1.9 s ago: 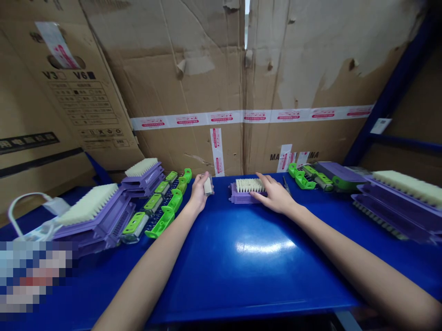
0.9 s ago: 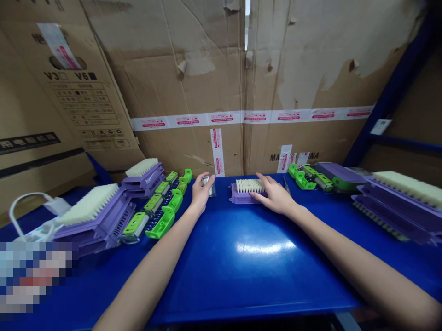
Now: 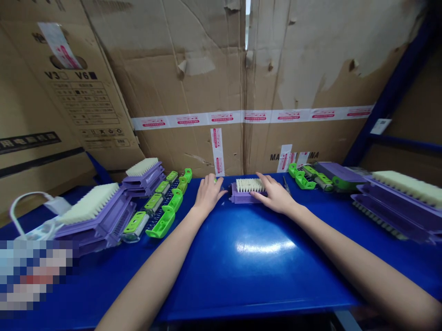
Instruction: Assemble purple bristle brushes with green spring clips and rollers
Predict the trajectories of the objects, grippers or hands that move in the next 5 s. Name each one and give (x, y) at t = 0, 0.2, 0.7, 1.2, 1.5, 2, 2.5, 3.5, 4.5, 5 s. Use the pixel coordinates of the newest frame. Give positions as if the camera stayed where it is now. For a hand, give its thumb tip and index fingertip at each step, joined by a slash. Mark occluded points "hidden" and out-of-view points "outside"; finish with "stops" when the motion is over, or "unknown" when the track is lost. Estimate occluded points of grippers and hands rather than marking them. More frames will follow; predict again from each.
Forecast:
green and white roller insert: hidden hidden (224, 181) (225, 185) (226, 190) (225, 189) stops
left hand: (225, 190)/(221, 179) (221, 186)/(218, 174) (229, 185)/(227, 174) (231, 188)/(226, 179) (232, 191)/(227, 183) (228, 188)/(226, 183) (222, 182)/(224, 180) (222, 181)/(221, 178) (225, 182)/(222, 179) (226, 184)/(222, 179)

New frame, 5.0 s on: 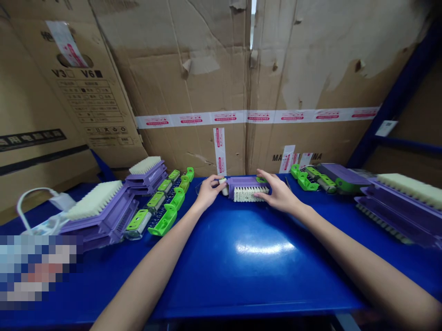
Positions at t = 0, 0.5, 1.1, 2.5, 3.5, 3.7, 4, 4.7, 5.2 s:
left hand: (228, 183)/(224, 179) (228, 187)/(223, 183) (228, 188)/(225, 185) (232, 194)/(232, 184) (230, 180)/(233, 181) (230, 180)/(232, 181) (230, 180)/(232, 182) (231, 180)/(232, 181) (228, 176)/(234, 178)

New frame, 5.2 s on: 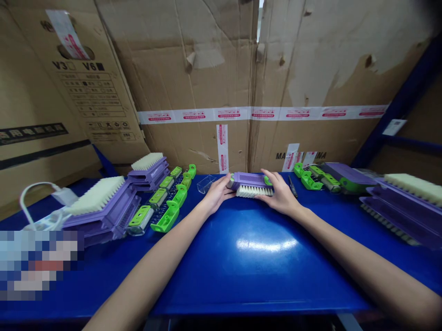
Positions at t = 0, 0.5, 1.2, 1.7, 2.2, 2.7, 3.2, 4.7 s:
green and white roller insert: (231, 181) (236, 173) (235, 176) (233, 179) (230, 182) (233, 182) (234, 180) (233, 185)
clear plastic roller cover: (204, 185) (204, 185) (204, 185) (212, 183) (220, 181) (227, 179) (227, 178) (229, 184)
left hand: (231, 174)/(236, 176) (225, 171)/(228, 186) (232, 184)/(231, 183) (215, 188)/(216, 173) (220, 189)/(220, 177) (227, 186)/(228, 171) (231, 187)/(226, 170) (235, 189)/(229, 170)

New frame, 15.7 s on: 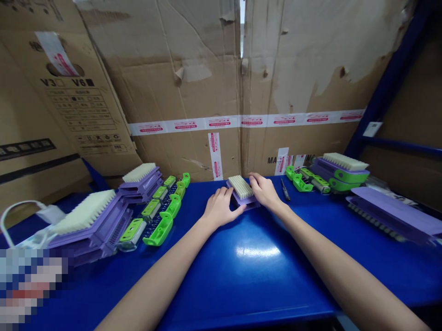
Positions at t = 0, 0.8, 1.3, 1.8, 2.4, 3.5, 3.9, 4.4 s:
purple bristle brush: (242, 191) (236, 186) (234, 186) (233, 188) (234, 188) (233, 186) stops
green spring clip: (302, 185) (302, 185) (302, 185) hidden hidden (259, 187) stops
left hand: (244, 206)/(234, 189) (232, 195)/(226, 185) (230, 195)/(219, 180) (225, 194)/(217, 180) (226, 195)/(219, 181) (226, 196)/(220, 181) (229, 196)/(220, 182) (225, 196)/(220, 181)
right hand: (251, 177)/(247, 175) (246, 183)/(242, 178) (248, 182)/(245, 174) (288, 181)/(290, 179) (288, 184)/(291, 181) (265, 193)/(258, 189) (260, 191)/(258, 189) (257, 184)/(256, 186)

